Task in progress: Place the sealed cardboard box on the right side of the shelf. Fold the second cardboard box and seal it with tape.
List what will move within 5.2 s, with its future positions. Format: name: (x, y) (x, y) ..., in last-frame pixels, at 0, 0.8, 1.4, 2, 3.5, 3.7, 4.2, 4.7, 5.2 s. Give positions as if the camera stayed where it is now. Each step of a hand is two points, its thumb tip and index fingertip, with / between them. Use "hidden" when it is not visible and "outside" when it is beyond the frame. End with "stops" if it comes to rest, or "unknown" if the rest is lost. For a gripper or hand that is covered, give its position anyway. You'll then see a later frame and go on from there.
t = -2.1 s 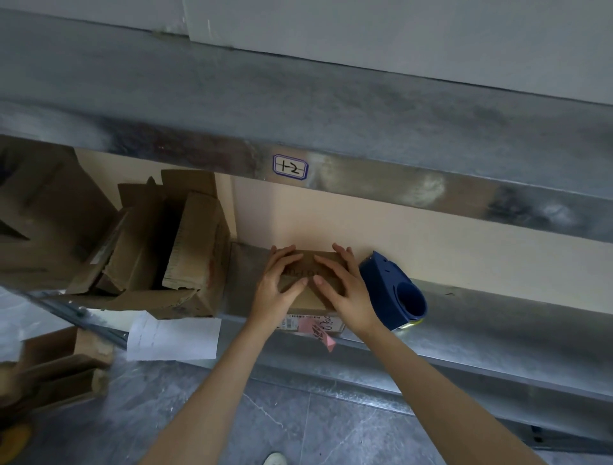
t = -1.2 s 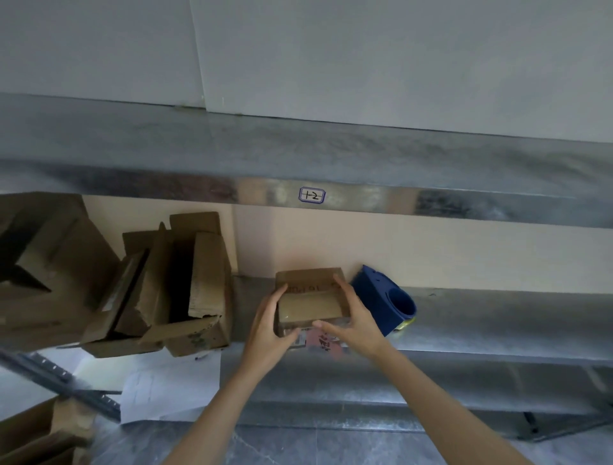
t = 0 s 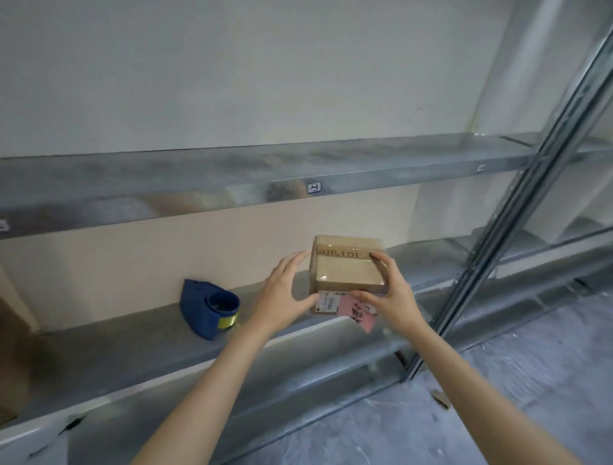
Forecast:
small cardboard box with pink note: (348, 271) (440, 242) (445, 233) (448, 229) (424, 239) hidden hidden hidden hidden
cardboard box with red logo: (12, 360) (12, 360) (12, 360) (12, 360) (12, 360) (12, 360) (12, 360) (12, 360) outside
left hand: (319, 294)/(306, 250) (397, 242)/(388, 220) (413, 234)/(400, 214) (433, 233)/(407, 222) (196, 298)/(157, 282) (137, 314)/(99, 300) outside outside outside
right hand: (352, 293)/(370, 254) (441, 254)/(454, 230) (448, 249)/(449, 225) (450, 246)/(448, 223) (237, 274)/(233, 245) (184, 281)/(180, 252) (62, 303)/(57, 273) outside outside

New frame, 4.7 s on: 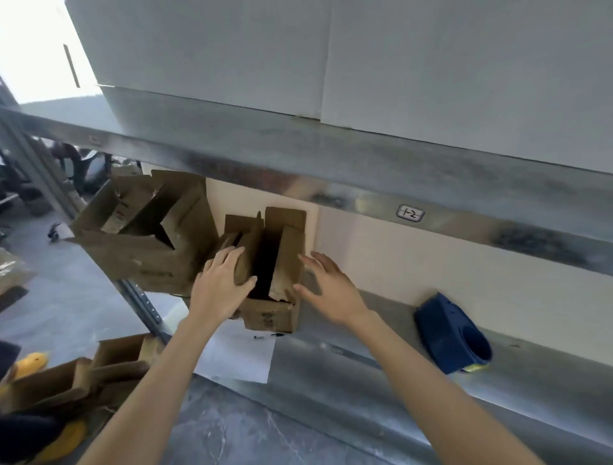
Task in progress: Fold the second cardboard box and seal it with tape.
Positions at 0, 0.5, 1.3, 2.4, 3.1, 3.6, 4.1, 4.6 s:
cardboard box with red logo: (272, 272) (275, 272) (309, 294) (355, 305) stops
left hand: (255, 275)/(242, 248) (246, 274)/(250, 247) (274, 264)/(297, 247) (321, 274)/(309, 239) (332, 285)/(323, 251) (333, 295)/(329, 258) (343, 296)/(338, 266) (332, 297)/(332, 271)
right hand: (295, 282)/(301, 252) (294, 272)/(296, 246) (328, 287)/(327, 269) (375, 310)/(388, 300) (405, 281)/(407, 274) (402, 275)/(405, 260) (383, 286)/(381, 278) (382, 308)/(389, 278)

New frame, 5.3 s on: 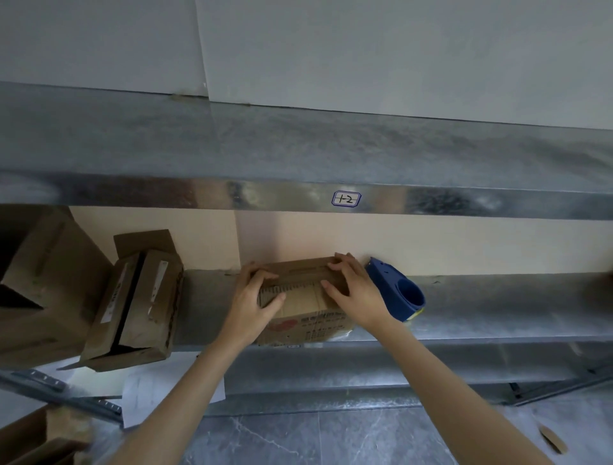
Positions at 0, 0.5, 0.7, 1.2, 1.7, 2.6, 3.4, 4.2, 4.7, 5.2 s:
cardboard box with red logo: (303, 300) (308, 295) (310, 294) (313, 292) (317, 293) (302, 305) stops
blue tape dispenser: (397, 290) (397, 290) (383, 290) (388, 291) (390, 292) (313, 273) (316, 277) (319, 286) (338, 279) (359, 280)
left hand: (283, 295)/(278, 280) (293, 291)/(284, 273) (293, 291)/(284, 272) (294, 291)/(283, 272) (295, 290)/(284, 272) (283, 297)/(272, 271) (268, 268)/(267, 248) (264, 263)/(277, 258) (231, 252)/(234, 247) (201, 254)/(209, 242)
right hand: (323, 280)/(329, 265) (356, 265)/(354, 254) (384, 285)/(394, 269) (378, 296)/(387, 265) (382, 297)/(385, 260) (308, 283)/(292, 250) (311, 280)/(298, 248) (312, 299)/(291, 260) (333, 288)/(308, 252) (349, 289)/(327, 254)

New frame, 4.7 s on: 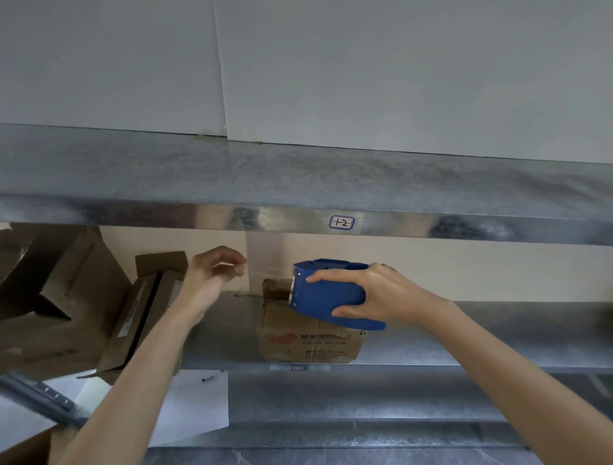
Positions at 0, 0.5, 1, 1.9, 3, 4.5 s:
blue tape dispenser: (335, 293) (356, 296) (353, 307) (373, 303) stops
left hand: (241, 270)/(244, 266) (214, 273)/(222, 261) (234, 279)/(239, 263) (270, 311)/(259, 266) (244, 299)/(243, 280) (327, 335)/(305, 278)
right hand: (333, 305)/(311, 271) (349, 306)/(328, 273) (352, 323)/(333, 281) (361, 306)/(347, 280) (354, 298)/(341, 280) (360, 301)/(344, 279)

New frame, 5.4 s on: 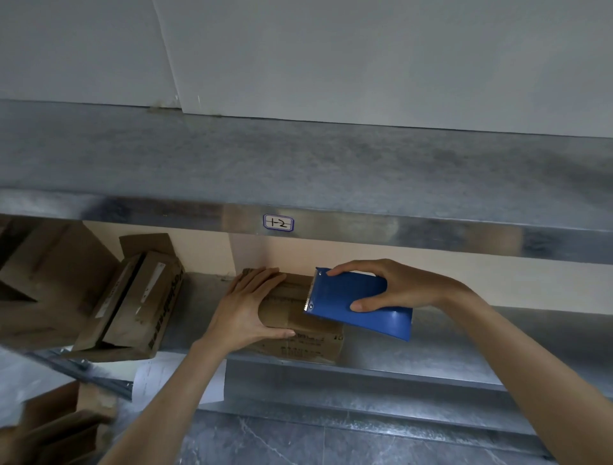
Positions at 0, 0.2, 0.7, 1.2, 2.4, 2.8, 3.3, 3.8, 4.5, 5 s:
cardboard box with red logo: (289, 316) (290, 315) (296, 314) (293, 314) (264, 315) (264, 316) (266, 315) (262, 315) (259, 312) (259, 310)
blue tape dispenser: (358, 302) (385, 305) (410, 315) (389, 315) (365, 318) (380, 317) stops
left hand: (295, 331)/(284, 275) (294, 331)/(285, 274) (293, 332)/(285, 274) (294, 332)/(285, 275) (272, 333)/(260, 275) (272, 334)/(259, 275) (272, 333)/(259, 275) (265, 336)/(258, 271) (255, 329)/(254, 275) (254, 330)/(256, 278)
right hand: (350, 304)/(330, 273) (377, 306)/(356, 274) (405, 318)/(383, 287) (373, 317)/(353, 290) (355, 312)/(358, 278) (329, 284)/(328, 265) (331, 295)/(330, 271) (333, 289)/(329, 269) (274, 304)/(266, 279) (270, 317)/(256, 293)

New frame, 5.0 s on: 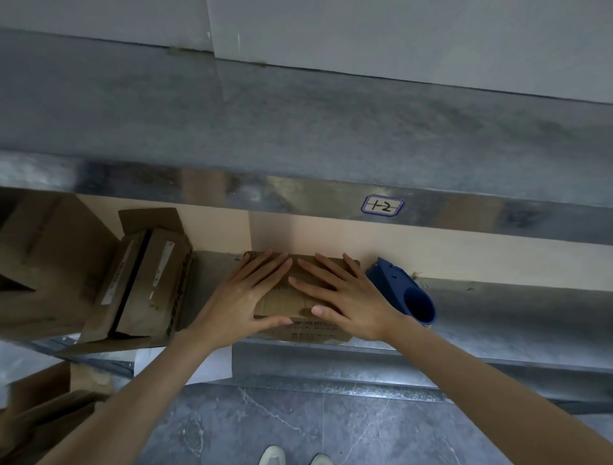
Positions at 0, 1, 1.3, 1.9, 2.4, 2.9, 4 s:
cardboard box with red logo: (298, 296) (297, 296) (300, 297) (301, 296) (300, 295) (312, 299) (312, 299)
blue tape dispenser: (403, 291) (403, 291) (403, 291) (403, 291) (403, 291) (386, 297) (392, 288)
left hand: (293, 317)/(290, 260) (296, 315)/(279, 258) (296, 314)/(281, 260) (288, 310)/(276, 258) (279, 301)/(271, 261) (274, 289)/(252, 259) (282, 319)/(249, 286)
right hand: (312, 304)/(292, 277) (327, 276)/(320, 257) (325, 277)/(330, 250) (336, 286)/(336, 265) (331, 302)/(338, 276) (388, 292)/(393, 268) (393, 303)/(392, 259)

